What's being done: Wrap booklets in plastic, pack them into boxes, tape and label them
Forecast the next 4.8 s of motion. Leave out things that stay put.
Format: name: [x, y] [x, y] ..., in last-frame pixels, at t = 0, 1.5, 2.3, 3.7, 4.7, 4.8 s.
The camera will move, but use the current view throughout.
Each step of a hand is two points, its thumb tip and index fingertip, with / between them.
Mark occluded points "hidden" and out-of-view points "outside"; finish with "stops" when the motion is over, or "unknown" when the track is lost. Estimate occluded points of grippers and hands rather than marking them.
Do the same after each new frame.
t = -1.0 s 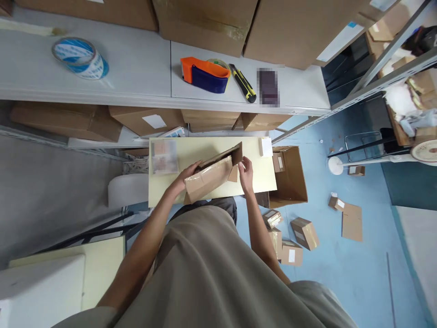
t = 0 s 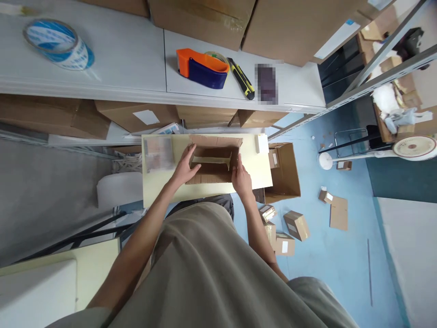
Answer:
orange and blue tape dispenser: [203, 68] [203, 68] [203, 68] [210, 162] [213, 175] [217, 174]
left hand: [201, 164]/[196, 144] [198, 162]/[198, 158] [194, 142]/[199, 139] [198, 181]/[198, 179] [184, 162]/[183, 166] [181, 161]/[181, 165]
right hand: [234, 167]/[239, 154] [233, 158]/[230, 152] [229, 137]/[231, 122] [199, 173]/[201, 169] [208, 176]/[219, 177] [210, 175]/[222, 176]

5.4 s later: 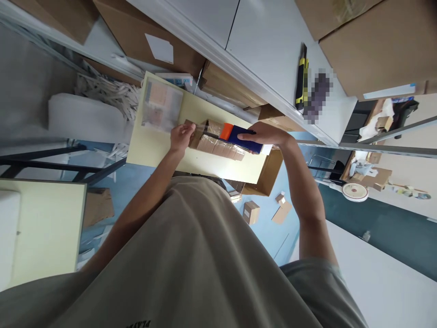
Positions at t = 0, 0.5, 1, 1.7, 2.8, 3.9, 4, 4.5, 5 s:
small brown cardboard box: [218, 141] [218, 141] [214, 153] [216, 157] [227, 152] [232, 152] [231, 152] [243, 156] [243, 156]
orange and blue tape dispenser: [241, 138] [228, 137] [228, 150] [234, 159] [260, 151] [256, 152] [255, 153] [285, 94] [281, 54]
left hand: [196, 124]/[193, 129] [201, 131]/[198, 133] [215, 155]/[220, 135] [212, 167]/[214, 144] [218, 169]/[214, 143] [229, 169]/[219, 140] [227, 168]/[219, 140] [271, 143]/[300, 110] [241, 138]/[233, 110]
right hand: [238, 139]/[251, 145] [219, 135]/[235, 139] [221, 151]/[236, 159] [231, 164]/[240, 166] [258, 157]/[263, 156] [255, 157]/[256, 156] [258, 157]/[259, 157] [285, 122]/[285, 105] [287, 91]/[296, 60]

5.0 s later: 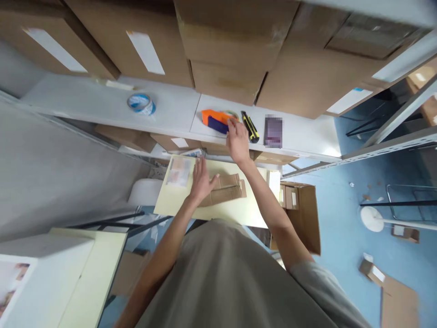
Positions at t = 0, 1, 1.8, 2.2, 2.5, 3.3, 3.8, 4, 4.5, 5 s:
plastic-wrapped booklet pack: [179, 171] [179, 171] [179, 171] [179, 171] [179, 171] [179, 171] [179, 171] [179, 171] [178, 171] [168, 167]
left hand: [217, 175]/[205, 158] [205, 196]/[205, 197] [208, 185]/[210, 180] [207, 190]/[203, 184] [209, 189]/[208, 184] [216, 213]/[222, 213] [211, 204]/[215, 207] [185, 182]/[188, 178] [188, 182]/[185, 173] [161, 178]/[162, 170]
right hand: [229, 135]/[226, 120] [242, 193]/[241, 186] [246, 188]/[245, 186] [245, 193]/[245, 192] [247, 192]/[246, 185] [232, 177]/[229, 177] [234, 179]/[232, 176] [232, 187]/[232, 182] [228, 201]/[226, 198] [217, 193]/[214, 190]

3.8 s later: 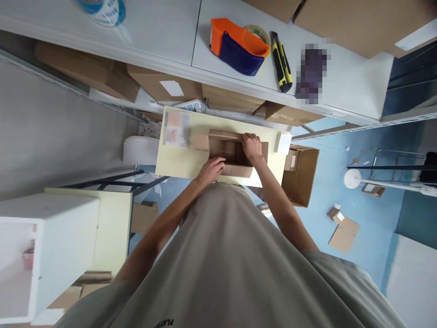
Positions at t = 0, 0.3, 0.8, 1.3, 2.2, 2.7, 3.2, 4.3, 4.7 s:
plastic-wrapped booklet pack: [177, 128] [177, 128] [175, 127] [165, 122] [231, 155] stops
left hand: [219, 167]/[223, 170] [187, 141]/[191, 138] [189, 142]/[184, 131] [159, 137]/[157, 126] [221, 155]/[230, 148] [210, 155]/[208, 143] [198, 154]/[196, 156] [221, 182]/[222, 163] [213, 178]/[223, 168]
right hand: [244, 141]/[241, 137] [244, 150]/[243, 144] [239, 165]/[236, 162] [229, 156]/[225, 153] [242, 154]/[239, 155] [253, 159]/[253, 152] [264, 164]/[260, 162] [241, 185]/[240, 168] [245, 180]/[241, 168]

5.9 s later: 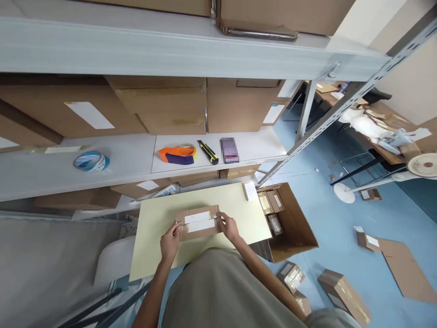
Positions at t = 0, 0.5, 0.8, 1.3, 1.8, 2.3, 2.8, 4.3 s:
small brown cardboard box: [199, 222] [204, 222] [202, 222] [202, 222] [202, 222] [202, 222] [202, 222] [205, 234]
orange and blue tape dispenser: [178, 155] [178, 155] [178, 155] [176, 155] [186, 218] [190, 229] [189, 246] [184, 228]
left hand: [179, 228]/[183, 225] [187, 224]/[190, 221] [185, 203]/[186, 202] [165, 189]/[171, 182] [162, 227]/[159, 215] [159, 238]/[165, 231] [175, 240]/[179, 240] [192, 236]/[190, 219]
right hand: [221, 221]/[216, 217] [226, 219]/[222, 216] [217, 198]/[214, 194] [180, 162]/[180, 153] [188, 227]/[192, 217] [192, 241]/[195, 233] [186, 251]/[198, 245] [174, 231]/[189, 229]

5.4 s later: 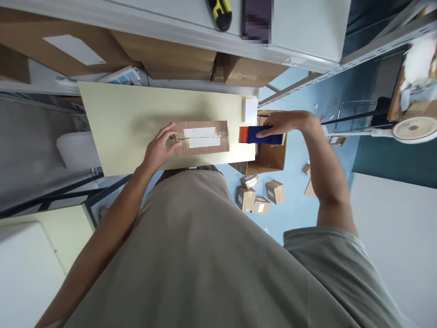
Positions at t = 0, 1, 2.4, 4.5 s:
small brown cardboard box: [201, 138] [210, 134] [209, 140] [229, 134]
orange and blue tape dispenser: [262, 135] [238, 141] outside outside
left hand: [182, 144]/[180, 137] [184, 143]/[179, 133] [195, 138]/[187, 140] [210, 148]/[198, 142]
right hand: [256, 136]/[270, 133] [238, 143]/[242, 145] [215, 137]/[226, 124] [255, 137]/[250, 134]

